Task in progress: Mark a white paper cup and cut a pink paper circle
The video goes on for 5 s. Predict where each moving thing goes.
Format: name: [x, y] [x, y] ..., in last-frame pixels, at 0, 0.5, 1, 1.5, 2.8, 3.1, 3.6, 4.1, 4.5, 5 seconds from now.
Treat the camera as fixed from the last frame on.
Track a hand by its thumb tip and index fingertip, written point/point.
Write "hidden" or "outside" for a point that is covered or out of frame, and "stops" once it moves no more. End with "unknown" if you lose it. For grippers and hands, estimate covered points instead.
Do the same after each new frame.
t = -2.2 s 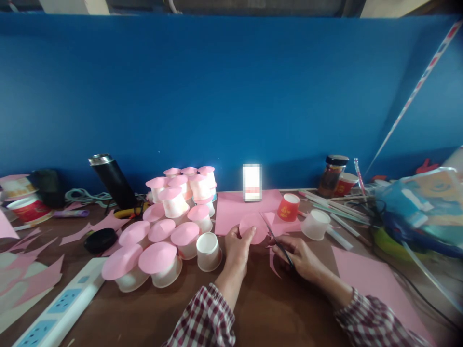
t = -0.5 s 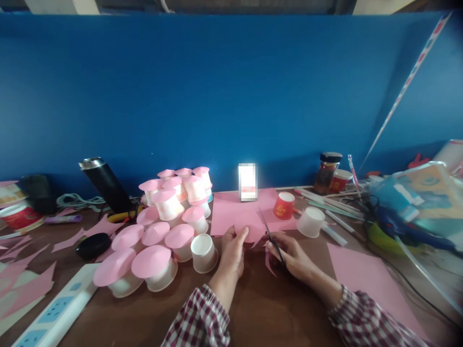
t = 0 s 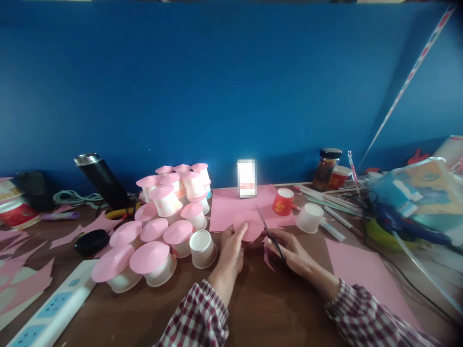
right hand: [264, 242]/[259, 236] [265, 241]/[258, 239] [264, 241]/[258, 240] [264, 242]/[259, 240] stops

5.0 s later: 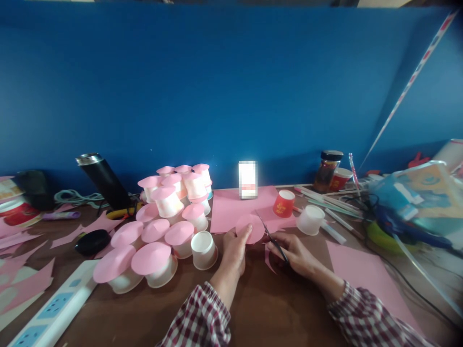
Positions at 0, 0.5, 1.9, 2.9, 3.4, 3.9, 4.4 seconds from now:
left hand: [253, 224]/[253, 224] [251, 223]/[253, 223] [251, 224]/[252, 224] [247, 223]/[248, 227] [247, 223]/[245, 226] stops
right hand: [267, 246]/[263, 244] [267, 247]/[263, 244] [267, 248]/[263, 246] [266, 249]/[266, 249] [266, 250]/[270, 253] [265, 248]/[264, 249] [265, 249]/[264, 250]

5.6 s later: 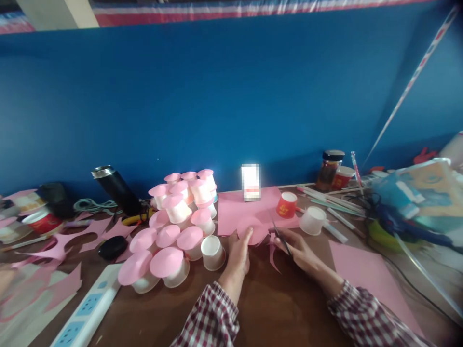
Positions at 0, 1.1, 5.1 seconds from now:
right hand: [273, 239]/[268, 232] [270, 246]/[264, 241] [271, 241]/[268, 237]

